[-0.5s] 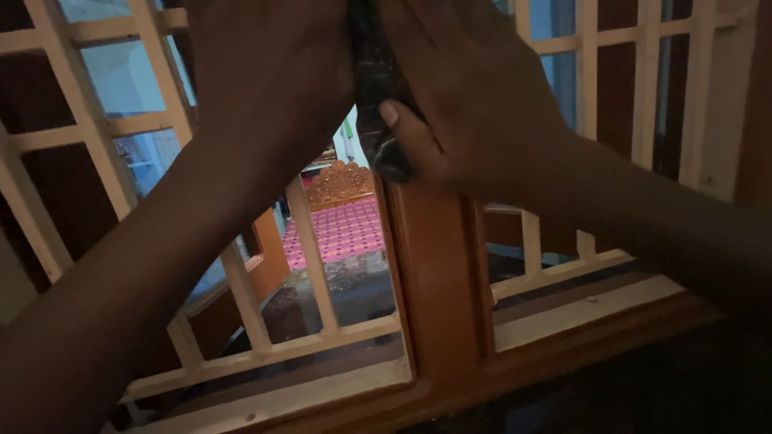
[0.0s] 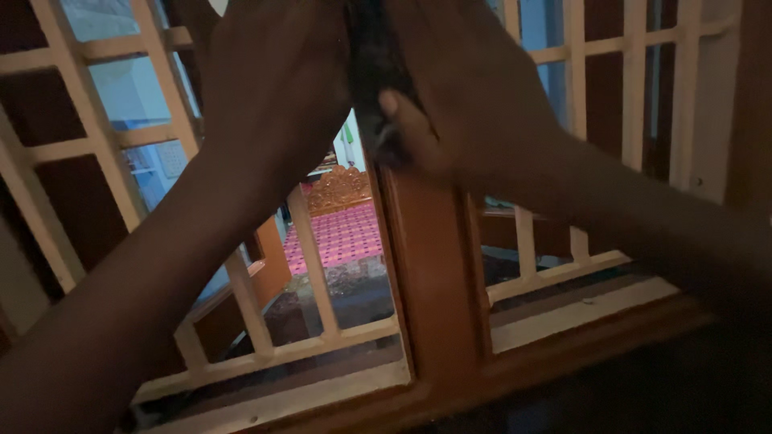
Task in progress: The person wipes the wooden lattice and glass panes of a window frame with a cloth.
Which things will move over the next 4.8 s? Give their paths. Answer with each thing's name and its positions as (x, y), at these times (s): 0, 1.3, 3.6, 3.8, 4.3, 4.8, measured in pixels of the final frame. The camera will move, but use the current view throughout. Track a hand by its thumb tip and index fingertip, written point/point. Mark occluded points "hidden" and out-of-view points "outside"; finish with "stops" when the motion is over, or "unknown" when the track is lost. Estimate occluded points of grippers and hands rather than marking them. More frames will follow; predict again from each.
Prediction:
dark cleaning cloth: (376, 75) (446, 52) (452, 81) (455, 99) (448, 60) (453, 122)
left hand: (320, 29)/(332, 13) (427, 88)/(438, 22) (423, 104)/(434, 37) (458, 141)/(432, 81) (406, 80)/(420, 63) (455, 180)/(495, 82)
right hand: (387, 99)/(394, 7) (522, 14)/(534, 12) (524, 42)/(534, 31) stops

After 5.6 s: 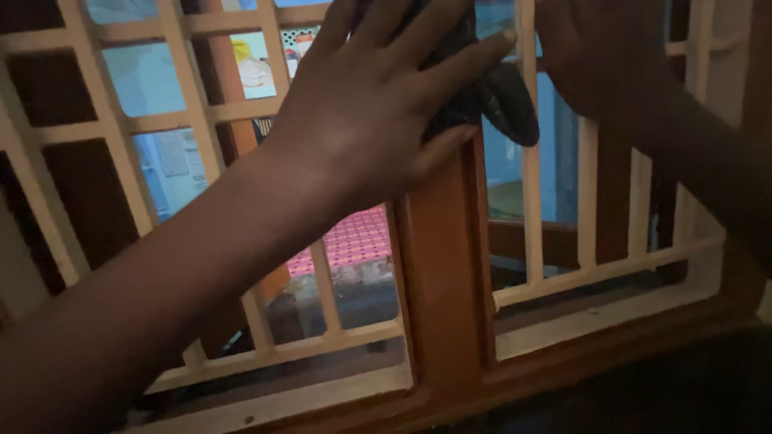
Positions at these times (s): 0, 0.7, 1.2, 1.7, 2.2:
dark cleaning cloth: (464, 78) (459, 33) (520, 59) (484, 54) (446, 123)
left hand: (468, 125)/(511, 27) (454, 83)/(510, 5) (521, 93)/outside (515, 83)/outside (488, 69)/outside
right hand: (556, 1)/(558, 12) (544, 2)/outside (533, 38)/outside (479, 63)/(473, 0) (404, 136)/(397, 19)

